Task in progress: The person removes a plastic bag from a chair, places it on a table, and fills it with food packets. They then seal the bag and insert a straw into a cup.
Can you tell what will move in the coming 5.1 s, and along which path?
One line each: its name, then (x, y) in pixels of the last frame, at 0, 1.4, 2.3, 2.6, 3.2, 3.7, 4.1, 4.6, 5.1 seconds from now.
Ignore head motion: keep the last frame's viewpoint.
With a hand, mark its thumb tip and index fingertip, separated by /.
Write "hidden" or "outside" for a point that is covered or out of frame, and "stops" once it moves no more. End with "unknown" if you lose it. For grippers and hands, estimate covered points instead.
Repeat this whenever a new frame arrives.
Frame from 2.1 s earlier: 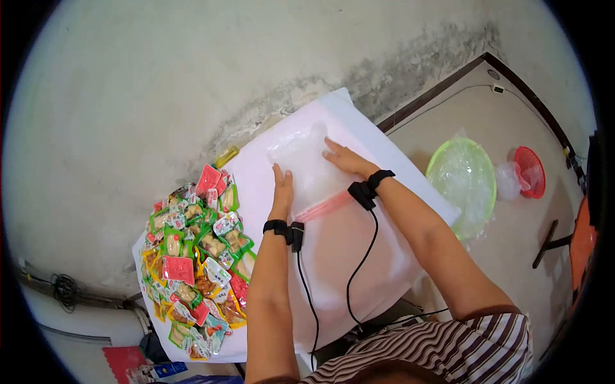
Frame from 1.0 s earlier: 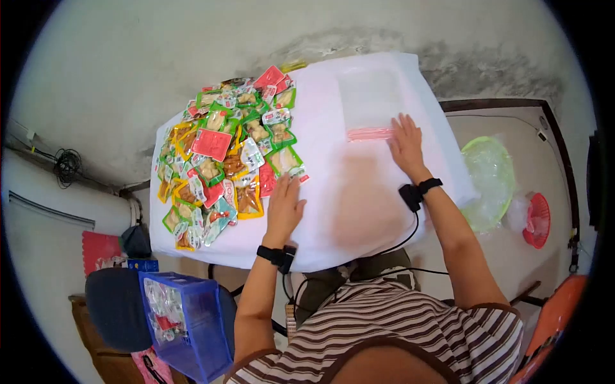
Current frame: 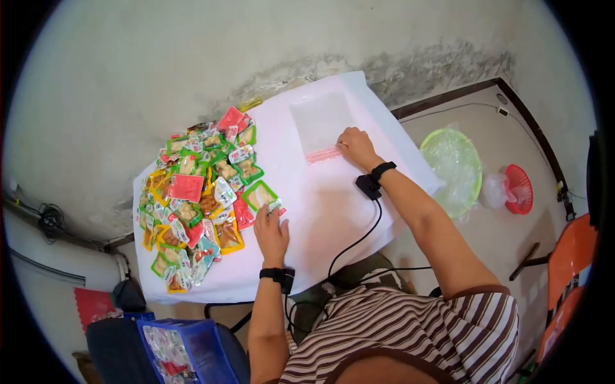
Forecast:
single clear zip bag: (325, 130) (324, 193) (314, 207) (313, 215) (316, 211) (326, 205) stops
green snack packet: (261, 199) (273, 243) (299, 258) (308, 235) (328, 221) (343, 197) (356, 193) stops
left hand: (286, 220)/(278, 208) (278, 263)/(277, 245) (289, 271)/(288, 260) (302, 248)/(301, 236) (314, 253)/(311, 243) (324, 231)/(326, 213) (330, 230)/(329, 208) (323, 233)/(327, 218) (217, 193)/(208, 183)
right hand: (341, 139)/(341, 140) (351, 217)/(351, 214) (325, 240)/(321, 235) (322, 246)/(316, 242) (323, 248)/(319, 244) (330, 244)/(325, 239) (327, 251)/(320, 247) (334, 245)/(333, 236) (334, 236)/(329, 225)

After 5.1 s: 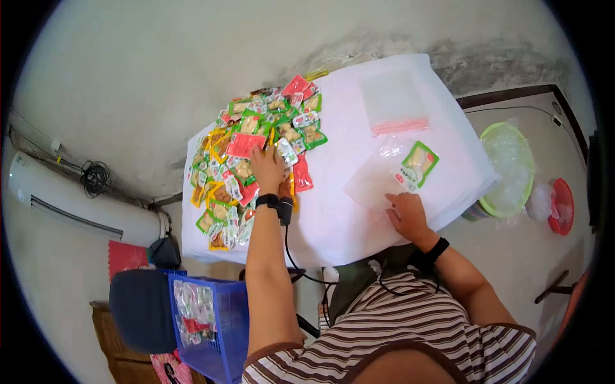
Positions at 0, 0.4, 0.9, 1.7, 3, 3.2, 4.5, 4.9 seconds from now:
red snack packet: (245, 145) (261, 146) (283, 147) (332, 213) (393, 171) (394, 168) (384, 156) (384, 156)
green snack packet: hidden (251, 136) (279, 166) (300, 146) stops
left hand: (278, 154)/(270, 143) (253, 150)/(245, 138) (258, 160)/(252, 149) (309, 223)/(306, 209) (382, 188)/(377, 181) (385, 193)/(368, 177) (394, 209)/(386, 184) unknown
right hand: (391, 209)/(388, 196) (392, 206)/(384, 192) (394, 207)/(387, 195) (386, 206)/(387, 202) (387, 218)/(384, 208) (390, 218)/(387, 208) (420, 142)/(420, 123) (411, 117)/(406, 111)

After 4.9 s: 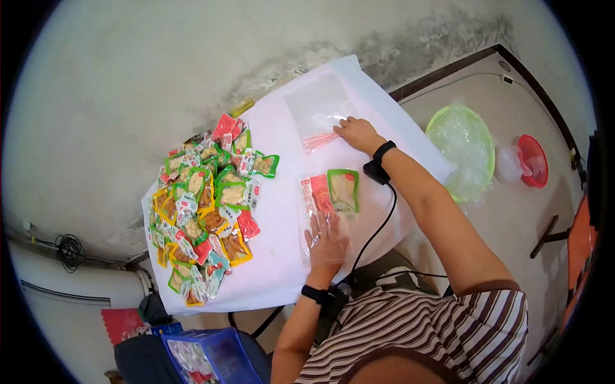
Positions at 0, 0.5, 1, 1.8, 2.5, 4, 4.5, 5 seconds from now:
single clear zip bag: (330, 205) (330, 199) (331, 189) (331, 187) (331, 186) (331, 186) (333, 193) (337, 202)
green snack packet: (344, 192) (344, 192) (338, 168) (333, 169) (339, 166) stops
teal drumstick snack packet: hidden hidden hidden hidden (214, 273) (394, 226) (367, 250) (367, 256)
right hand: (345, 132)/(338, 127) (339, 137)/(348, 133) (343, 159)/(345, 143) (343, 165)/(342, 151) (351, 224)/(350, 212) (408, 239)/(401, 226) (385, 254)/(377, 245) (393, 255)/(375, 257)

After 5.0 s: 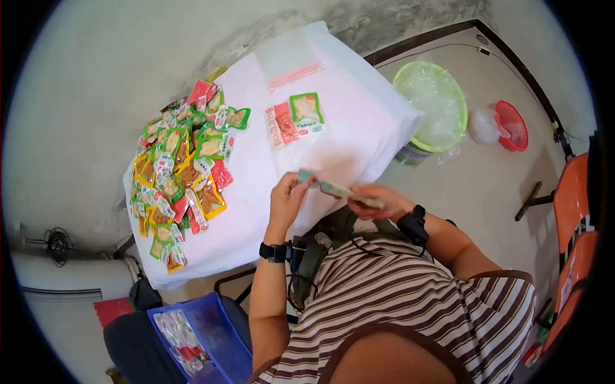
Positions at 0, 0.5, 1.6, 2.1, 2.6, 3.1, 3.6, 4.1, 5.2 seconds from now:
teal drumstick snack packet: (336, 190) (345, 179) (331, 164) (318, 133) (311, 117) (306, 112) stops
yellow snack packet: (209, 198) (209, 198) (209, 198) (209, 198) (209, 198) (209, 198) (207, 192) (279, 188) (338, 157)
left hand: (306, 182)/(306, 173) (296, 164)/(296, 159) (303, 164)/(303, 158) (309, 167)/(310, 161) (308, 169)/(310, 163) (306, 176)/(306, 168) (218, 190)/(199, 187) (262, 203)/(263, 190) (306, 164)/(309, 153)
right hand: (362, 185)/(345, 189) (369, 182)/(360, 176) (350, 170)/(345, 164) (335, 152)/(333, 150) (341, 136)/(329, 133) (347, 129)/(326, 131) (354, 139)/(347, 146) (336, 154)/(323, 164) (349, 155)/(347, 144)

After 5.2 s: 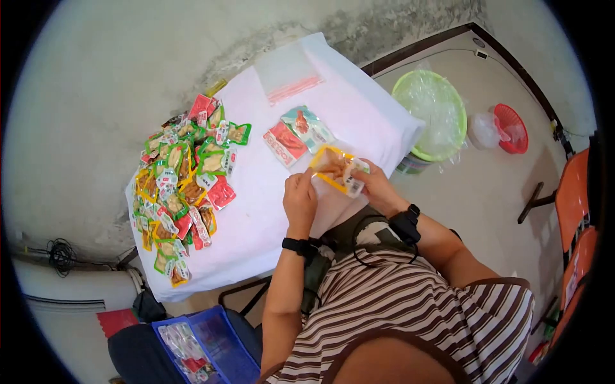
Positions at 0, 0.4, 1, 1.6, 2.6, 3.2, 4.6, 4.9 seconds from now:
yellow snack packet: (339, 171) (304, 157) (276, 146) (274, 139) stops
green snack packet: (216, 161) (216, 161) (216, 161) (216, 161) (269, 188) (352, 144) (335, 170) (343, 178)
left hand: (308, 180)/(311, 169) (312, 181)/(314, 171) (305, 184)/(305, 177) (291, 181)/(287, 174) (265, 199)/(250, 192) (316, 186)/(300, 168) (313, 166)/(314, 159) (315, 177)/(315, 169)
right hand: (351, 170)/(348, 158) (325, 158)/(322, 143) (322, 153)/(306, 150) (325, 139)/(304, 142) (317, 195)/(309, 196) (365, 157)/(360, 150) (353, 182)/(343, 166) (356, 189)/(362, 164)

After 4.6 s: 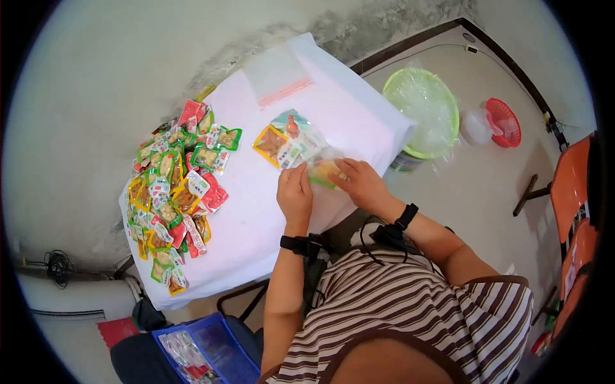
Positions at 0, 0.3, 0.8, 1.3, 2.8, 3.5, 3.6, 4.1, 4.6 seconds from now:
single clear zip bag: (300, 150) (300, 152) (300, 150) (299, 150) (288, 150) (293, 151) (292, 153) (292, 158) (289, 159)
green snack packet: (327, 174) (335, 180) (334, 178) (293, 158) (276, 144) (275, 138) (273, 139) (275, 146) (275, 146)
left hand: (305, 170)/(305, 163) (308, 181)/(307, 173) (309, 182)/(309, 173) (309, 177)/(310, 166) (306, 179)/(308, 168) (296, 160)/(292, 142) (291, 162)/(285, 144) (292, 203)/(289, 196) (273, 204)/(274, 198)
right hand: (346, 184)/(335, 168) (349, 191)/(354, 166) (348, 176)/(346, 169) (313, 166)/(308, 158) (298, 160)/(292, 139) (333, 176)/(322, 148) (337, 178)/(325, 155) (338, 164)/(336, 161) (334, 164)/(333, 160)

